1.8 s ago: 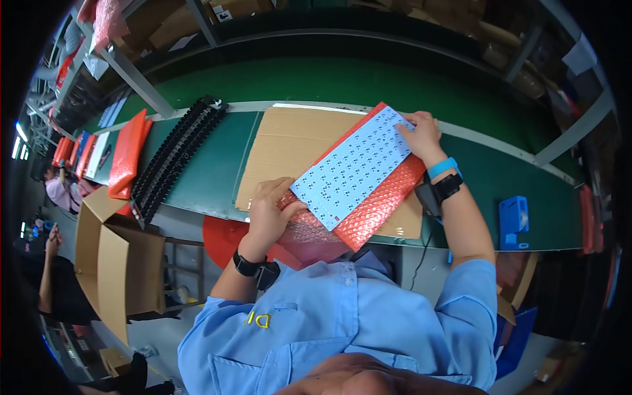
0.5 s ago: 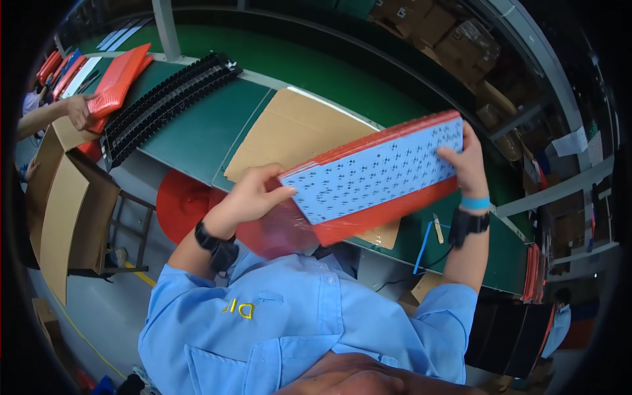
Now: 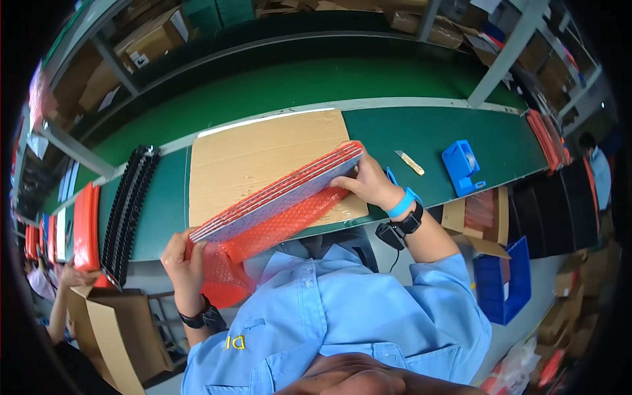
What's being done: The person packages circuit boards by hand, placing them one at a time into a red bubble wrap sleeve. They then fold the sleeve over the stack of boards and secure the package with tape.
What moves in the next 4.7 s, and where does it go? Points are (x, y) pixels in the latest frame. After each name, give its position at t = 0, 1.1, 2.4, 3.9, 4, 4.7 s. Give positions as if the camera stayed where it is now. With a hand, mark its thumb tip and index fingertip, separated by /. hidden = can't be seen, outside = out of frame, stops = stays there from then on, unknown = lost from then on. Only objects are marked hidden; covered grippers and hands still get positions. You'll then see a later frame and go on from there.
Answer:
red bubble wrap bundle of circuit boards: (278, 202) (285, 204) (281, 169) (293, 141) (286, 137) (293, 225)
left hand: (201, 244)/(196, 232) (216, 249)/(207, 237) (259, 286)/(257, 280) (244, 214)/(235, 206) (236, 217)/(226, 209) (220, 273)/(201, 267)
right hand: (332, 182)/(339, 149) (368, 174)/(364, 148) (270, 211)/(264, 172) (288, 69)/(301, 55) (297, 76)/(307, 57) (347, 219)/(353, 206)

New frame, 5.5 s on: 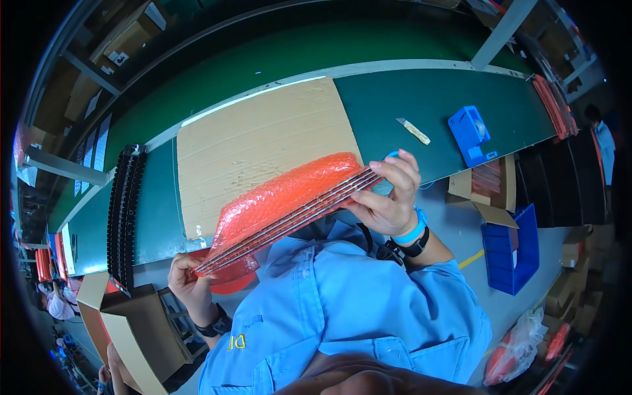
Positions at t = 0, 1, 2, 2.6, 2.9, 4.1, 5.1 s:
red bubble wrap bundle of circuit boards: (288, 212) (284, 201) (293, 126) (288, 129) (287, 139) (292, 130) (289, 130)
white keyboard circuit board: (102, 146) (102, 146) (102, 146) (102, 146) (102, 146) (102, 146) (88, 194)
left hand: (216, 269)/(197, 265) (209, 259)/(194, 257) (236, 219)/(229, 213) (233, 177)/(239, 184) (232, 175)/(235, 182) (169, 148)/(155, 145) (101, 234)/(117, 206)
right hand: (343, 203)/(355, 198) (348, 180)/(355, 138) (264, 195)/(243, 162) (258, 197)/(250, 172) (306, 241)/(306, 240) (262, 209)/(252, 179) (264, 210)/(249, 180)

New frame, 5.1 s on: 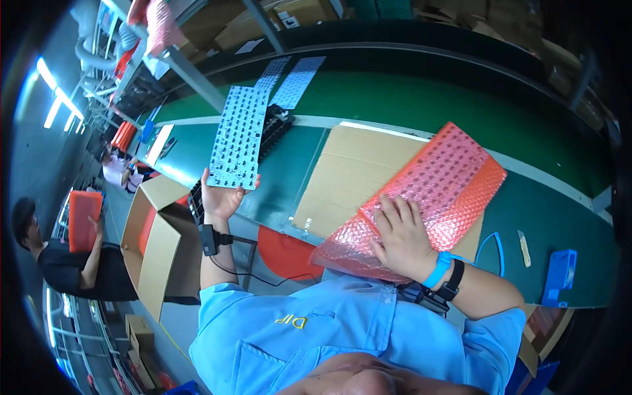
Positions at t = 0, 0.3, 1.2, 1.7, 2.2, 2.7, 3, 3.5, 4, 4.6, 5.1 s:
red bubble wrap bundle of circuit boards: (434, 190) (435, 190) (439, 192) (437, 189) (438, 190) (440, 187) (444, 193) (436, 220) (446, 218) (450, 205) (406, 248)
white keyboard circuit board: (238, 136) (240, 146) (247, 146) stops
white keyboard circuit board: (297, 82) (297, 82) (334, 70) (307, 152) (313, 152) stops
white keyboard circuit board: (272, 74) (272, 74) (272, 74) (272, 74) (324, 70) (341, 64) (428, 114) (427, 179) (422, 188) (432, 182) (401, 269)
left hand: (211, 163)/(241, 150) (217, 171)/(238, 162) (318, 95)/(303, 88) (246, 172)/(267, 168) (307, 96)/(287, 88) (322, 88)/(293, 77) (328, 164)/(310, 118) (381, 232)/(359, 186) (372, 220)/(364, 201) (369, 218)/(364, 204) (317, 253)/(312, 242)

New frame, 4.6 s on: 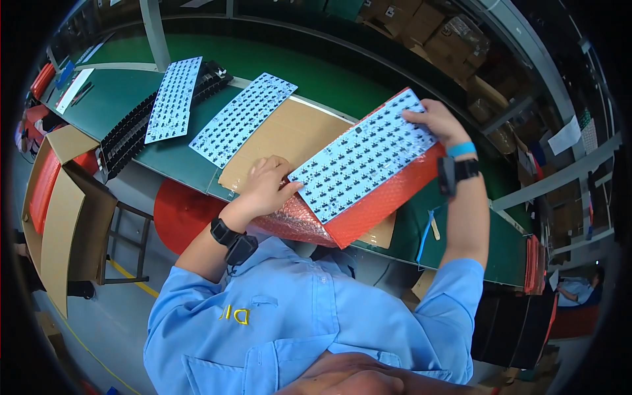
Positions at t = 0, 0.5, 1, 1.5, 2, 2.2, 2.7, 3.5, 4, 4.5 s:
red bubble wrap bundle of circuit boards: (373, 178) (340, 209) (342, 212) (347, 215) (347, 217) (347, 216) (347, 217) (352, 208) (444, 132) (340, 184)
white keyboard circuit board: (362, 155) (343, 221) (351, 226) hidden hidden hidden hidden (353, 221) (447, 123) hidden
left hand: (295, 184)/(290, 171) (251, 213)/(250, 199) (244, 211)/(238, 199) (241, 218)/(235, 204) (246, 220)/(235, 205) (245, 221)/(235, 206) (244, 221)/(234, 206) (251, 204)/(246, 185) (247, 229)/(244, 225) (276, 225)/(290, 221)
right hand: (403, 114)/(406, 113) (389, 228)/(403, 212) (370, 232)/(416, 199) (385, 238)/(409, 229) (384, 237)/(404, 236) (382, 237)/(405, 232) (382, 236)/(407, 229) (405, 235)/(412, 205) (512, 134)/(512, 106) (379, 129)/(391, 116)

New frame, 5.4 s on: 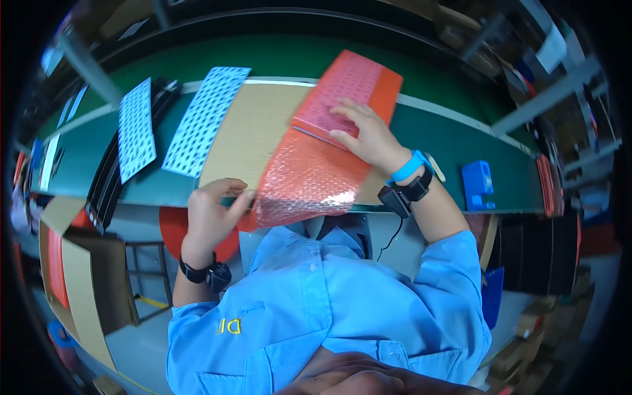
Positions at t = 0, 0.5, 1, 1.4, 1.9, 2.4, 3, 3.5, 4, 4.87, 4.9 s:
red bubble wrap bundle of circuit boards: (348, 104) (346, 102) (343, 104) (344, 105) (345, 106) (345, 104) (343, 103) (339, 103) (338, 102) (333, 128) (334, 128)
small utility knife: (436, 168) (428, 159) (328, 155) (291, 171) (320, 184) (422, 160) (422, 154) stops
red bubble wrap offcut: hidden hidden hidden hidden hidden hidden (281, 222) (191, 254) (291, 225) stops
left hand: (248, 199)/(244, 194) (266, 184)/(271, 156) (272, 189)/(278, 154) unknown
right hand: (339, 133)/(344, 115) (431, 166)/(433, 164) (340, 165)/(334, 149) (298, 174)/(299, 169) (329, 190)/(338, 190) (415, 167)/(423, 158) (279, 174)/(263, 152) (301, 189)/(298, 164) (307, 192)/(308, 177) (342, 156)/(350, 154) (351, 152)/(359, 152)

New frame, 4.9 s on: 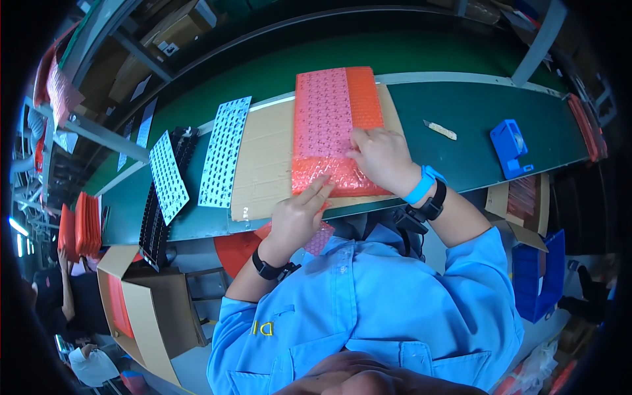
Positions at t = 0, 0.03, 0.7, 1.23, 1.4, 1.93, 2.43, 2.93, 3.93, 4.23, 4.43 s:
blue tape dispenser: (510, 148) (510, 148) (506, 146) (507, 145) (507, 145) (505, 152) (495, 149) stops
left hand: (322, 205)/(330, 189) (323, 202)/(331, 186) (320, 189)/(326, 174) stops
right hand: (356, 154)/(363, 151) (364, 148)/(371, 146) (526, 146)/(521, 162) (542, 166)/(532, 169) (536, 177)/(530, 181) (530, 170)/(532, 184) (525, 174)/(527, 188) (528, 176)/(532, 190) (346, 173)/(364, 156) (337, 171)/(345, 154) (339, 167)/(343, 145)

